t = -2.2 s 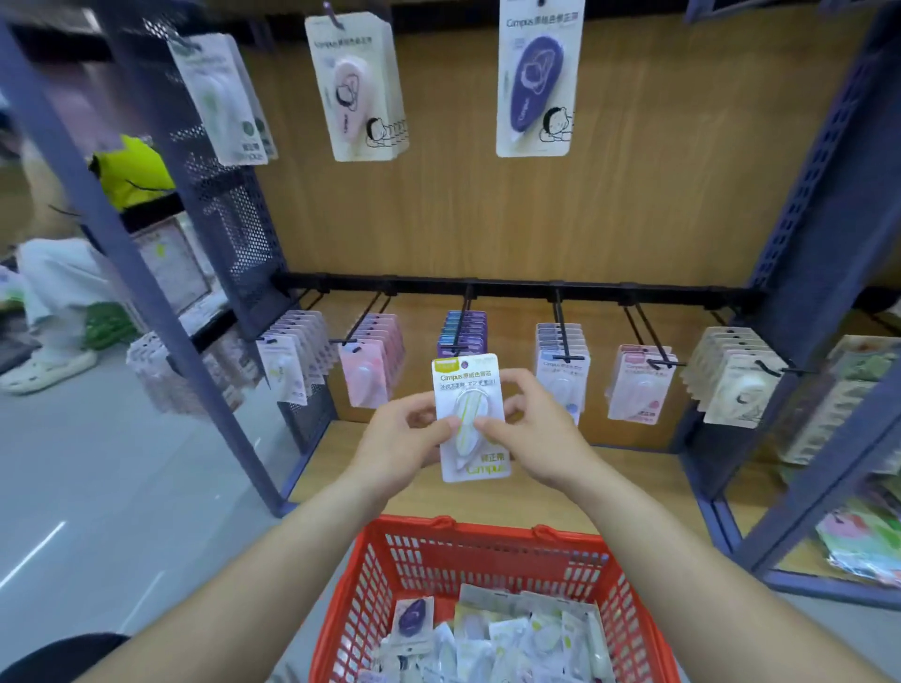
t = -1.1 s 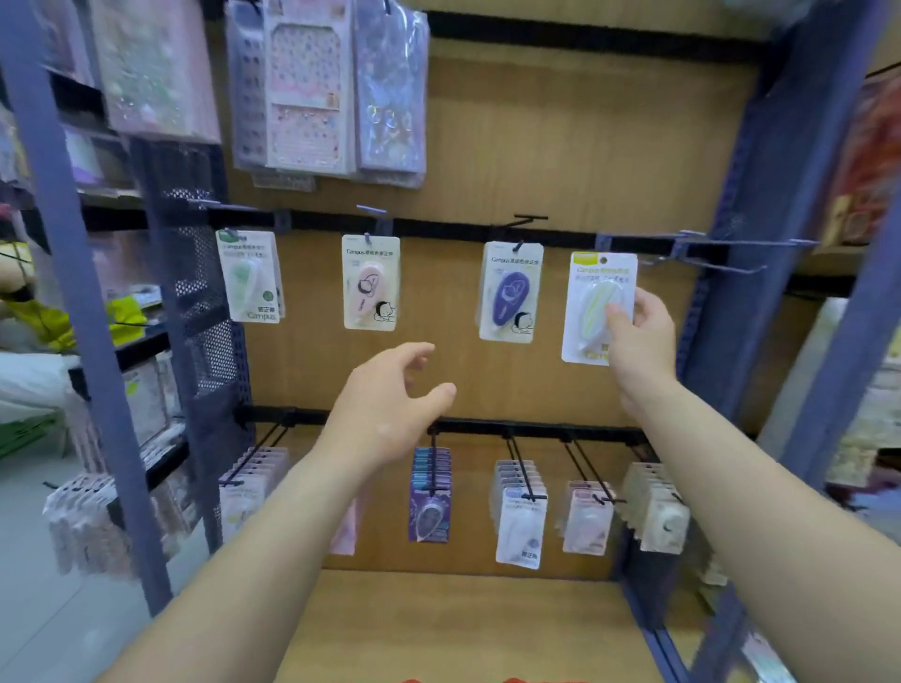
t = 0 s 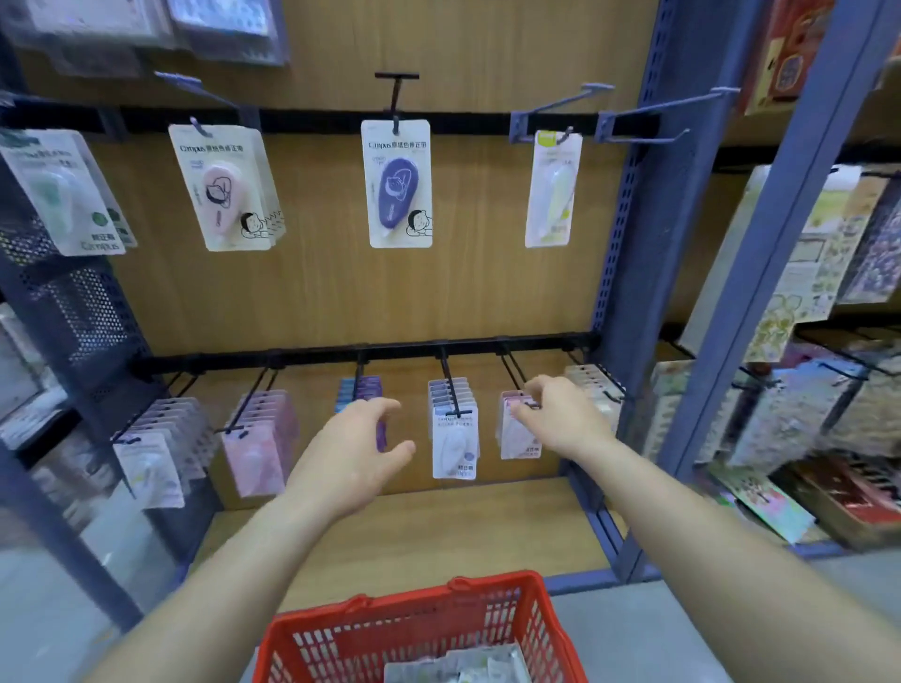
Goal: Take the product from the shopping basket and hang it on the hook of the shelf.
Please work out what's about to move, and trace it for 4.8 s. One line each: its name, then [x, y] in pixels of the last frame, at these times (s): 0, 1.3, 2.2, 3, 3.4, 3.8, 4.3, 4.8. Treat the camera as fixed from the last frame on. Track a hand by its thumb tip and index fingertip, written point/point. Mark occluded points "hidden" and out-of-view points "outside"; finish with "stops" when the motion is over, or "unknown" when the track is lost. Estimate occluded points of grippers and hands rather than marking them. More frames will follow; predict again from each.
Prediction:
light blue correction tape pack: hidden outside outside outside outside [444, 675] hidden hidden
left hand: [411, 441]/[398, 400] outside outside/[413, 682] outside outside/[392, 681] outside [427, 681]/[418, 676] outside/[433, 663]
right hand: [513, 401]/[525, 390] outside outside outside outside outside/[438, 670] [420, 663]/[422, 661] outside/[417, 618]

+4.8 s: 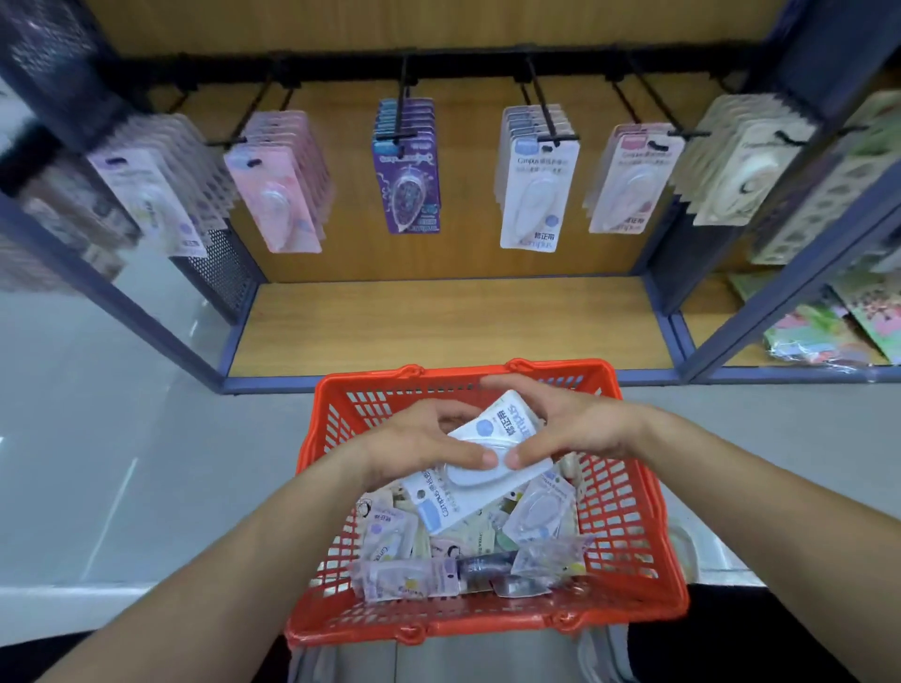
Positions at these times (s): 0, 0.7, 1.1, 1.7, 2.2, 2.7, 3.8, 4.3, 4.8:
light blue correction tape pack: [474, 462] [473, 380] [450, 379] [485, 302] [560, 211] [542, 204] [544, 149] hidden hidden
light blue correction tape pack: hidden hidden hidden [430, 315] [433, 295] [423, 291] [537, 218] [544, 191] [547, 176]
left hand: [493, 467]/[495, 428] [459, 393]/[442, 379] [444, 378]/[411, 342] [480, 309]/[447, 292] [443, 306]/[423, 278] [439, 305]/[415, 280] [404, 297]/[406, 286] [396, 301]/[393, 289] [410, 299]/[403, 285]
right hand: [504, 470]/[478, 387] [484, 405]/[511, 376] [445, 404]/[480, 394] [485, 334]/[490, 315] [560, 230]/[568, 221] [543, 222]/[558, 217] [543, 224]/[545, 220] [557, 203]/[560, 194] [549, 233]/[586, 232]

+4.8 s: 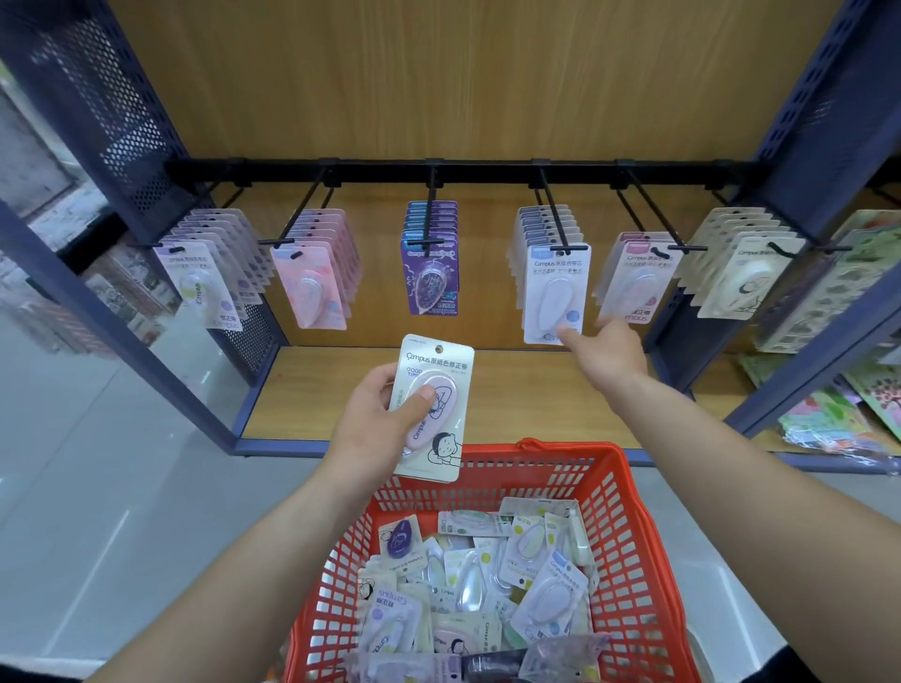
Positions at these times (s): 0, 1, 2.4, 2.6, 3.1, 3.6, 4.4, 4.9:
pink cartoon correction tape pack: [431, 408] [506, 415] [534, 373] [478, 375] [449, 314] [470, 199] outside outside
white cartoon correction tape pack: hidden [469, 405] [433, 362] [372, 370] [325, 325] [325, 219] outside outside
left hand: [430, 388]/[423, 372] [463, 392]/[470, 367] [445, 371]/[423, 333] [379, 385]/[362, 351] [315, 325]/[296, 288] [287, 183]/[253, 138] outside outside
right hand: [561, 324]/[595, 322] [507, 397]/[517, 386] [533, 360]/[541, 345] [468, 362]/[476, 351] [448, 286]/[444, 325] [432, 251]/[432, 162] outside outside

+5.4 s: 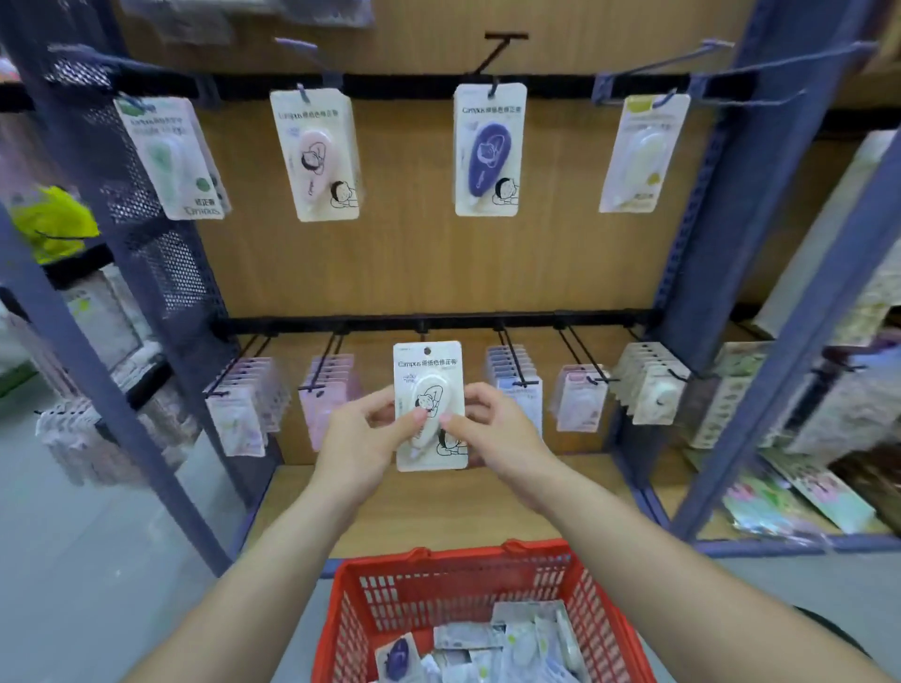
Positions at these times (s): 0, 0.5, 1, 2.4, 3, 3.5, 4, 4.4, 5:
white cartoon correction tape pack: [429, 406] [636, 438] [674, 423] [660, 395] stops
lavender correction tape pack: hidden hidden hidden outside outside outside [502, 671] [478, 682] [419, 661]
left hand: [424, 412]/[427, 388] [590, 442]/[577, 420] [554, 436]/[540, 405] [509, 529]/[496, 493] outside/[401, 670] outside [433, 662]/[422, 669] [425, 647]/[421, 663] [413, 647]/[394, 633]
right hand: [440, 417]/[442, 407] [651, 434]/[647, 428] [697, 425]/[689, 415] [588, 509]/[592, 486] [499, 682]/[503, 662] outside [525, 671]/[523, 665] [498, 678]/[499, 673] outside

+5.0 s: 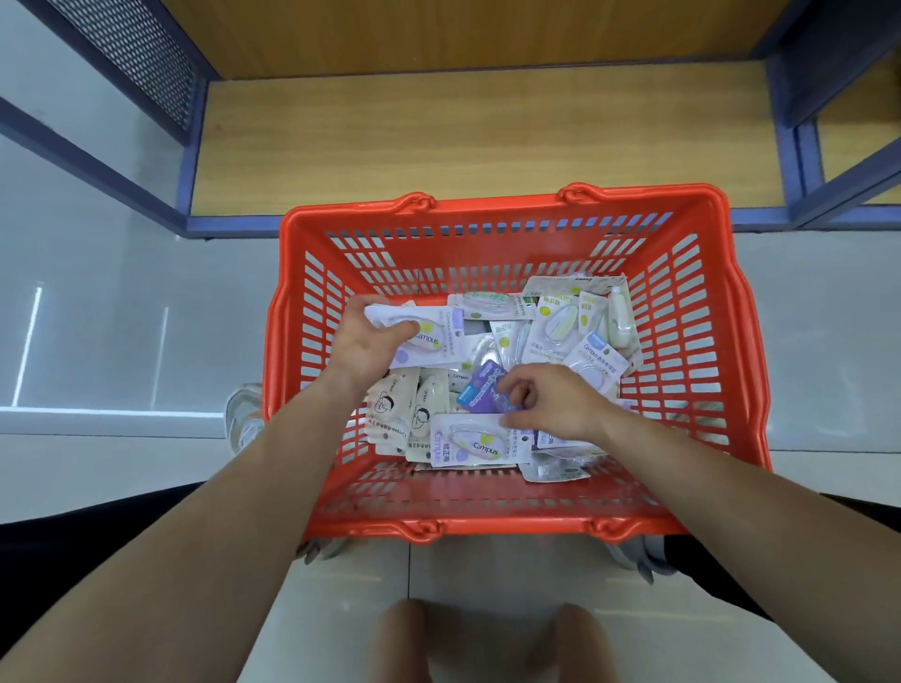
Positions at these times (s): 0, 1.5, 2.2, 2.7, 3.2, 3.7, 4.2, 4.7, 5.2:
lavender correction tape pack: [481, 441] hidden hidden outside outside hidden hidden hidden hidden
lavender correction tape pack: [418, 335] [129, 113] outside outside outside outside outside outside outside
left hand: [412, 319]/[388, 302] [313, 103]/[265, 85] outside outside outside outside outside outside outside
right hand: [498, 425]/[501, 400] [357, 153]/outside outside outside outside outside outside outside outside

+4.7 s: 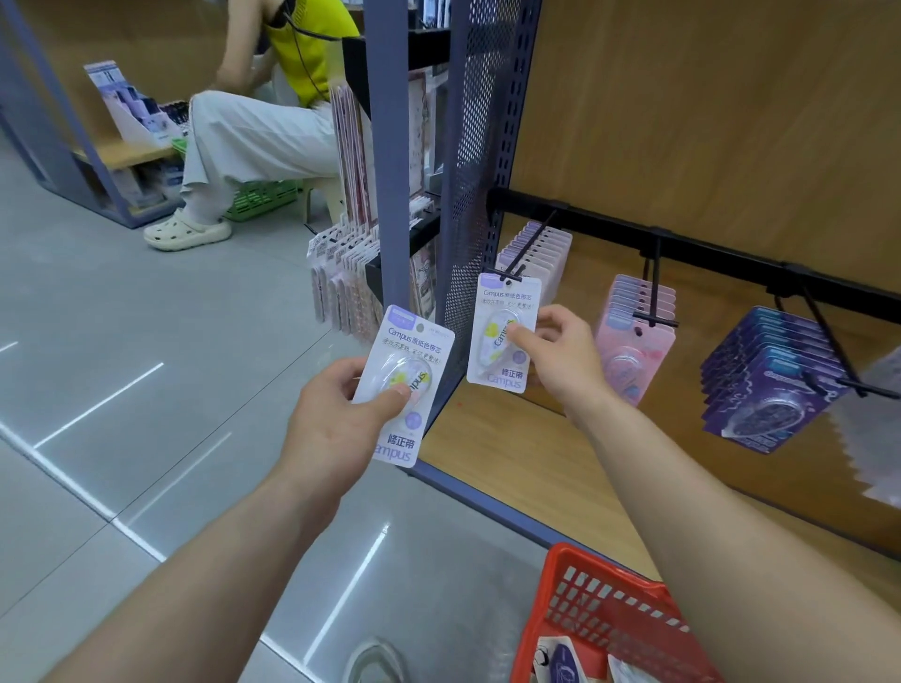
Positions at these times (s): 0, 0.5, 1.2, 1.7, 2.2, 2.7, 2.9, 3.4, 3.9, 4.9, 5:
lavender correction tape pack: [503, 332] [508, 310] hidden hidden hidden hidden hidden hidden hidden hidden hidden
lavender correction tape pack: [403, 386] [427, 386] [502, 329] [505, 314] stops
left hand: [403, 381]/[400, 365] [426, 387]/[411, 370] [434, 408]/[422, 368] [477, 406]/[468, 378] [611, 666]/[598, 607] outside outside outside outside outside outside
right hand: [512, 323]/[519, 320] [487, 358]/[484, 355] [511, 321]/[515, 318] [509, 384]/[536, 377] outside outside outside outside outside outside outside

